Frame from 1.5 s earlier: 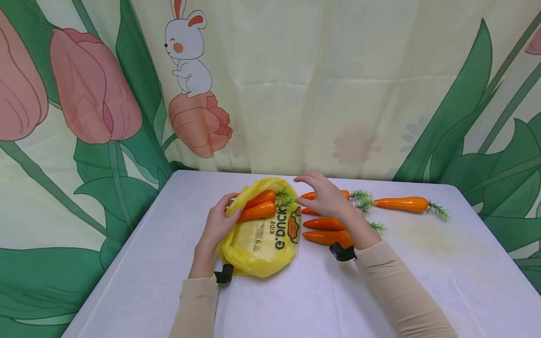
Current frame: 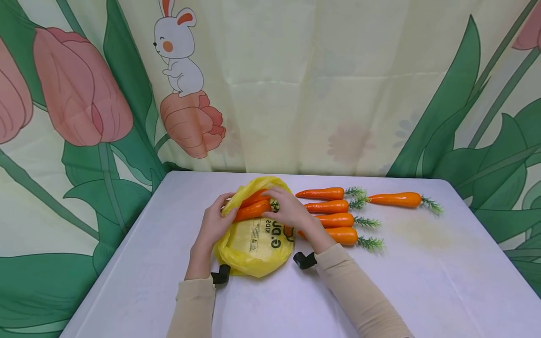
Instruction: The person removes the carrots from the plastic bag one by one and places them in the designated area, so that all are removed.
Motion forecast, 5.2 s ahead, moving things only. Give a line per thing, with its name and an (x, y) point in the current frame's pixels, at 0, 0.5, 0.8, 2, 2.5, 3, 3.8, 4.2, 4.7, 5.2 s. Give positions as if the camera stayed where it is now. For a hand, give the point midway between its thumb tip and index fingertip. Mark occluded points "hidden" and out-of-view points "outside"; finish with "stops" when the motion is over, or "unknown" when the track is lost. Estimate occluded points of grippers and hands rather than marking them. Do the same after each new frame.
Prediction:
orange toy carrot: (256, 209) (256, 210) (255, 210) (254, 215) (256, 211) (264, 207) (287, 199) (310, 194) (334, 194) (359, 195)
right hand: (263, 206) (259, 209) (258, 209) (258, 213) (261, 211) (270, 207) (297, 199) (319, 195) (345, 196) (368, 197)

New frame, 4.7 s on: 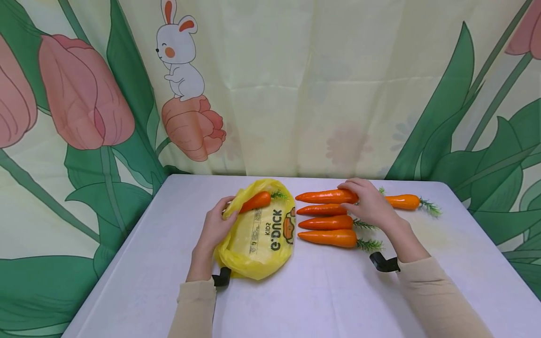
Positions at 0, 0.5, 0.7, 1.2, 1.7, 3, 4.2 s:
orange toy carrot: (333, 196) (358, 197) (367, 199) (383, 204) (392, 212) (397, 218) (398, 215)
right hand: (344, 198) (366, 199) (376, 201) (394, 207) (401, 213) (411, 220) (413, 217)

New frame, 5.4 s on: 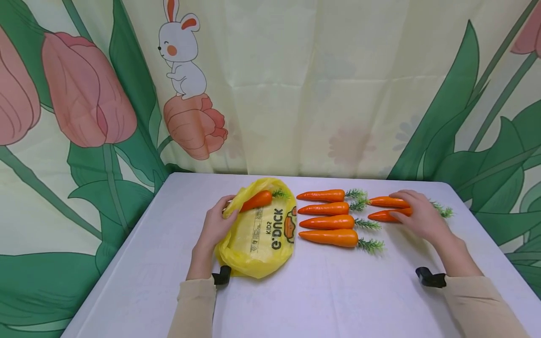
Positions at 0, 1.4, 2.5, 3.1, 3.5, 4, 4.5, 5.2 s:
right hand: (395, 206) (317, 190) (280, 196) (269, 196) (265, 197) (262, 199) (261, 200) (261, 205)

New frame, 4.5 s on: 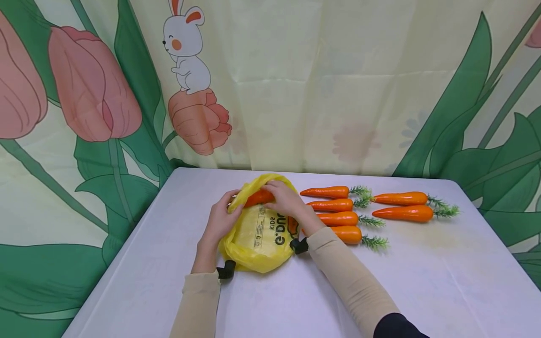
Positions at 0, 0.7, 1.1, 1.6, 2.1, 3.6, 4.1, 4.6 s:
orange toy carrot: (262, 197) (260, 204) (259, 204) (261, 204) (269, 200) (320, 196) (338, 197) (361, 198)
right hand: (264, 196) (264, 201) (264, 203) (267, 202) (275, 200) (327, 197) (348, 198) (368, 201)

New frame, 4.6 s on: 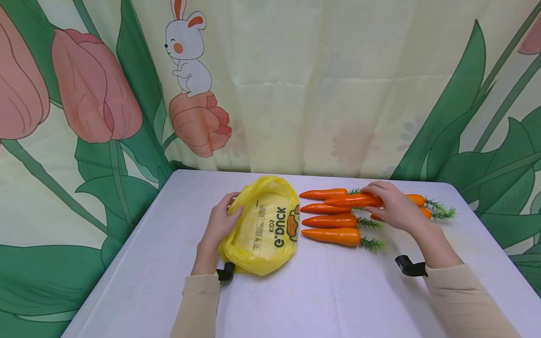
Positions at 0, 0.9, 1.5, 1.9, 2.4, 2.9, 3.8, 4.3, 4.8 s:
orange toy carrot: (360, 200) (389, 211) (402, 220) (412, 225) (418, 233) (418, 239) (413, 234) (410, 230) (411, 229)
right hand: (367, 203) (398, 212) (411, 223) (421, 228) (427, 235) (426, 240) (427, 237) (423, 233) (424, 231)

